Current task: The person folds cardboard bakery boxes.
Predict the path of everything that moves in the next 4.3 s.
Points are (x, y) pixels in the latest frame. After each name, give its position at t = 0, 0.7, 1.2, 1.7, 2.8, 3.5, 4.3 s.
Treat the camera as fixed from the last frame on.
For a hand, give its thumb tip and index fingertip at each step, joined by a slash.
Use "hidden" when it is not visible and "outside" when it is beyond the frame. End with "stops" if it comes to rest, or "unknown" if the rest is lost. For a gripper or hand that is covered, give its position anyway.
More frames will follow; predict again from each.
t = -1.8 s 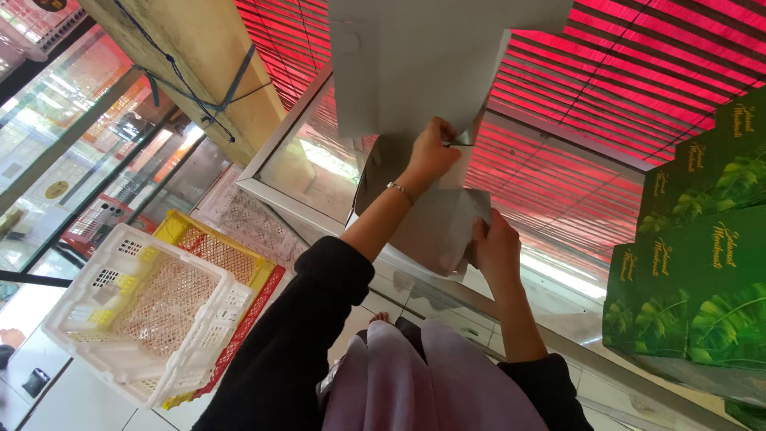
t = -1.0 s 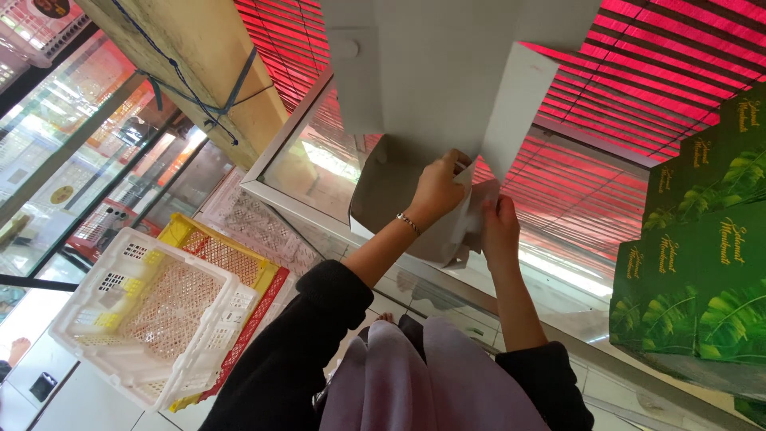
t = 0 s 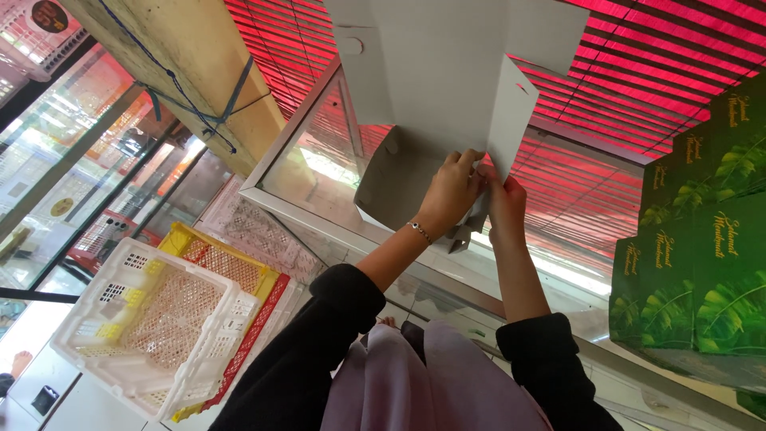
green cardboard bakery box: (438, 120) (448, 124) (457, 126) (461, 125) (472, 128) (492, 130) (506, 149)
left hand: (478, 175)/(480, 155) (475, 177)/(481, 165) (483, 179)/(486, 170) (478, 183)/(488, 171) (434, 153)/(440, 138) (409, 92)/(387, 53) (416, 106)/(414, 89)
right hand: (490, 170)/(482, 173) (490, 177)/(482, 183) (491, 181)/(487, 180) (486, 180)/(491, 181) (497, 190)/(509, 191) (514, 191)/(531, 190) (588, 161)/(611, 150)

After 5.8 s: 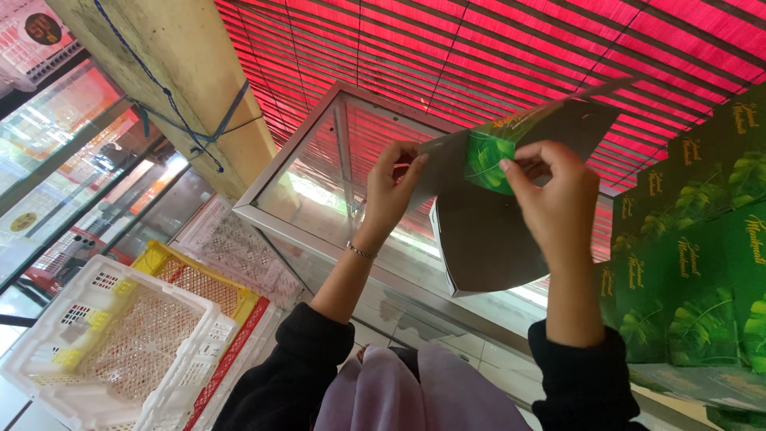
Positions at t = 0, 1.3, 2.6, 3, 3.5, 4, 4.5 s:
green cardboard bakery box: (497, 192) (517, 196) (510, 196) (507, 196) (482, 199) (488, 204) (470, 191)
left hand: (422, 158)/(419, 151) (457, 179)/(456, 170) (463, 193)/(456, 166) (452, 183)/(448, 160) (426, 156)/(421, 140) (427, 132)/(413, 124) (541, 231)/(520, 194)
right hand: (504, 162)/(518, 159) (477, 192)/(492, 180) (472, 178)/(479, 169) (467, 167)/(464, 161) (491, 204)/(488, 198) (553, 228)/(586, 215) (525, 232)/(534, 225)

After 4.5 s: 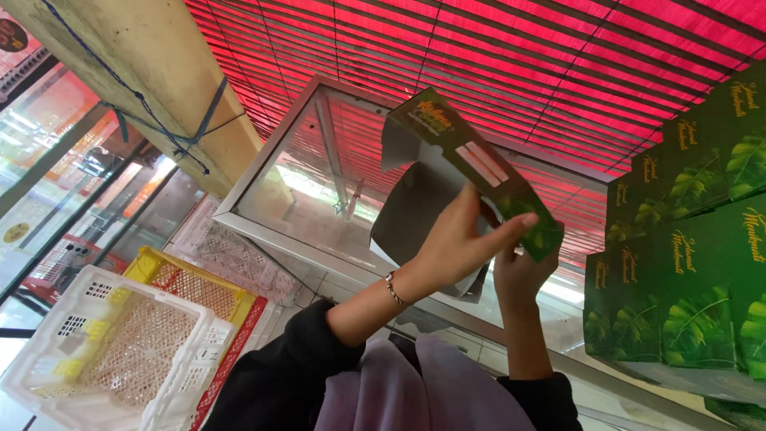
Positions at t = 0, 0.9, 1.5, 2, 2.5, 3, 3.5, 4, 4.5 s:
green cardboard bakery box: (455, 186) (450, 173) (437, 167) (428, 164) (424, 166) (421, 165) (424, 166) (423, 169) (426, 172)
left hand: (526, 224)/(504, 187) (460, 189)/(457, 174) (465, 198)/(457, 191) (459, 206)/(459, 195) (456, 209)/(457, 197) (454, 213)/(455, 200) (455, 206)/(456, 195) (461, 209)/(464, 195) (466, 207)/(471, 189)
right hand: (513, 223)/(522, 216) (515, 221)/(522, 204) (483, 215)/(495, 218) (471, 206)/(484, 213) (469, 205)/(482, 213) (469, 205)/(482, 210) (480, 210)/(490, 211) stops

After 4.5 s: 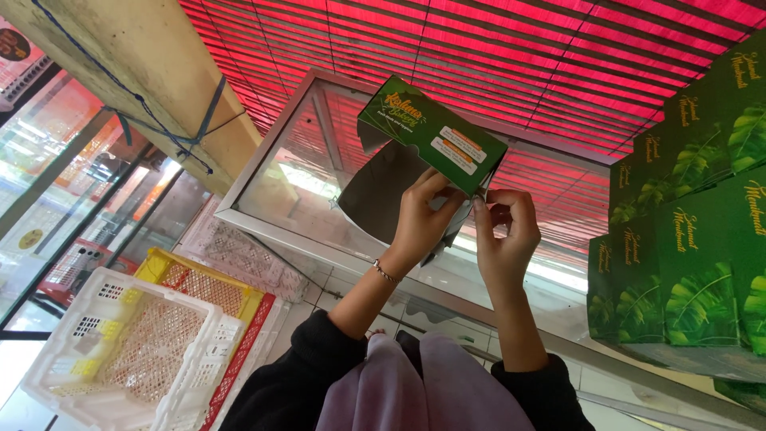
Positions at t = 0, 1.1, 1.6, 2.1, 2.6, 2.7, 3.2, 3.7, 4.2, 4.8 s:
green cardboard bakery box: (421, 162) (422, 164) (423, 167) (448, 180) (449, 184) (447, 183) (455, 192) (451, 204) (447, 223) (442, 229)
left hand: (462, 196)/(467, 178) (458, 196)/(469, 175) (455, 197)/(466, 186) (389, 211)/(395, 210) (385, 177)/(384, 152) (377, 178)/(382, 154) (381, 187)/(385, 164) (372, 197)/(385, 171) (382, 207)/(388, 175) (385, 218)/(387, 182)
right hand: (477, 201)/(489, 202) (468, 202)/(489, 198) (467, 199)/(491, 195) (519, 183)/(540, 184) (508, 192)/(533, 170) (505, 201)/(516, 189) (513, 205)/(524, 185) (513, 211)/(510, 196) (505, 235)/(508, 214) (476, 245)/(501, 212)

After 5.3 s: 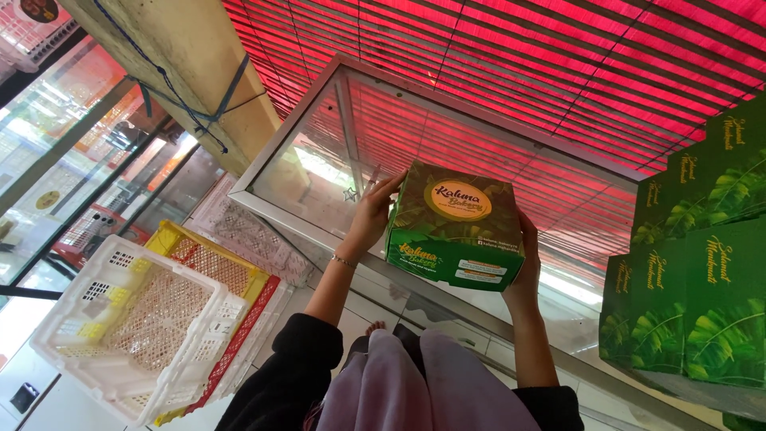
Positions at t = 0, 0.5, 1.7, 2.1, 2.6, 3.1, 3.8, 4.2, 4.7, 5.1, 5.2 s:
left hand: (390, 201)/(406, 170) (397, 189)/(391, 174) (412, 217)/(406, 191) (414, 224)/(404, 193) (414, 226)/(407, 193) (413, 227)/(407, 193) (411, 232)/(403, 196) (413, 230)/(402, 196) (410, 229)/(402, 199) (408, 229)/(402, 197) (408, 230)/(403, 193)
right hand: (486, 244)/(516, 211) (518, 239)/(528, 217) (520, 242)/(514, 217) (515, 249)/(512, 222) (515, 250)/(514, 223) (512, 251)/(513, 220) (508, 254)/(514, 220) stops

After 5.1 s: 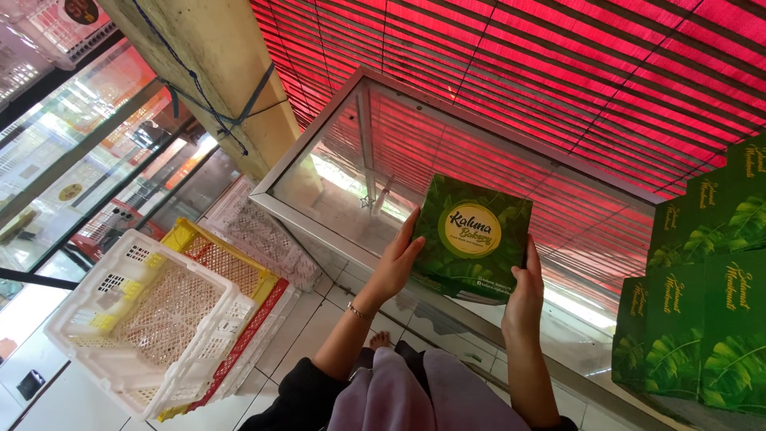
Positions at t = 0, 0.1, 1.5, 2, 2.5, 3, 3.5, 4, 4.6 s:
green cardboard bakery box: (470, 237) (469, 237) (473, 235) (479, 235) (482, 238) stops
left hand: (422, 239)/(417, 207) (422, 239)/(419, 202) (437, 243)/(420, 207) (440, 240)/(426, 208) (444, 243)/(430, 209) stops
right hand: (516, 269)/(527, 235) (516, 269)/(527, 234) (507, 256)/(530, 236) (511, 258)/(534, 237) (515, 261)/(537, 241) (519, 263)/(541, 242) stops

